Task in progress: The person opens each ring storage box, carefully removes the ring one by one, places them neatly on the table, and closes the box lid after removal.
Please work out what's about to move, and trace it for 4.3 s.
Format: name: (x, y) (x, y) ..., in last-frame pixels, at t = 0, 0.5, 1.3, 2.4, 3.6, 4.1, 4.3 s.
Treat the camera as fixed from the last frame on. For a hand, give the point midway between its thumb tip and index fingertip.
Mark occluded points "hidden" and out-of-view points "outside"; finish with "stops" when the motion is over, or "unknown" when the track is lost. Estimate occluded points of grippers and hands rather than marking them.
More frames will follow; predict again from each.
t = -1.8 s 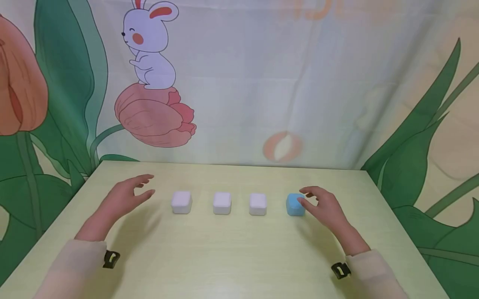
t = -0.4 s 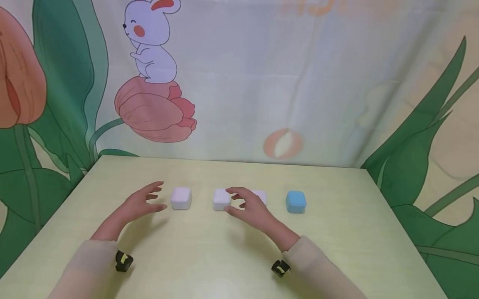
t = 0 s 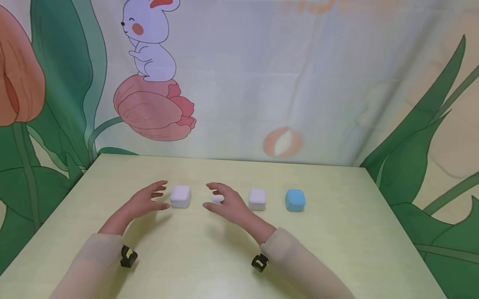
right hand: (204, 189) (192, 188) (188, 188) stops

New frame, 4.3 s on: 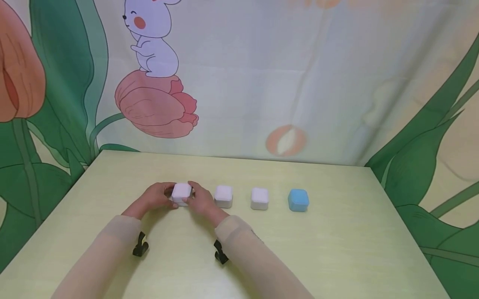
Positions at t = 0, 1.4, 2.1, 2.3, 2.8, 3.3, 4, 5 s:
right hand: (188, 185) (188, 180) (189, 177) (188, 177) (189, 175) (191, 175) (191, 171) (190, 182)

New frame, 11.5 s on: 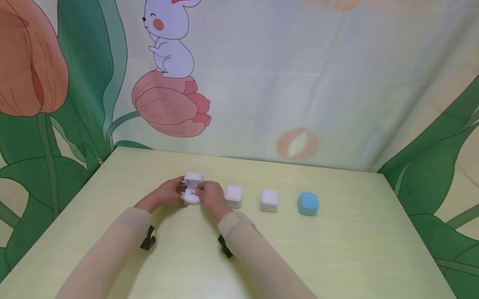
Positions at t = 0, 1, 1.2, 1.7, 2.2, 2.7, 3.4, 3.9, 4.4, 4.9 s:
silver ring: (193, 191) (193, 189) (194, 188) (193, 184) (192, 178) (192, 170) (192, 163) (190, 168) (186, 179) (184, 191)
right hand: (197, 187) (196, 184) (195, 183) (195, 181) (195, 175) (196, 168) (195, 159) (193, 164) (190, 174) (189, 186)

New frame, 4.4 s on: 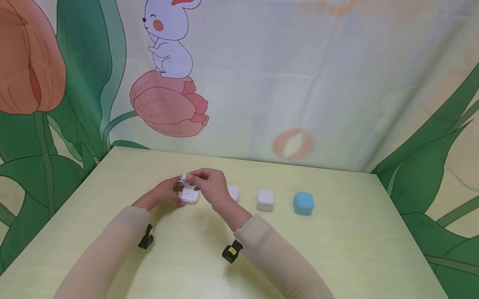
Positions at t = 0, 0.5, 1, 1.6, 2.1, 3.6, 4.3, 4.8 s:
silver ring: (184, 179) (181, 190) (179, 201) (178, 209) (178, 213) (179, 220) stops
right hand: (188, 174) (187, 185) (185, 195) (183, 202) (182, 206) (184, 213) stops

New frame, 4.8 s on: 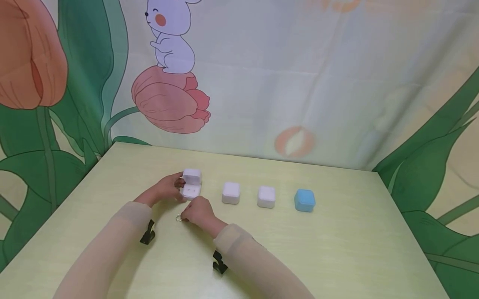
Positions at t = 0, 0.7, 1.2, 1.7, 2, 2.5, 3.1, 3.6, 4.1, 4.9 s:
right hand: (185, 211) (186, 211) (186, 211) (186, 211) (186, 209) (199, 187) (206, 168) (207, 159) (202, 163) (199, 168)

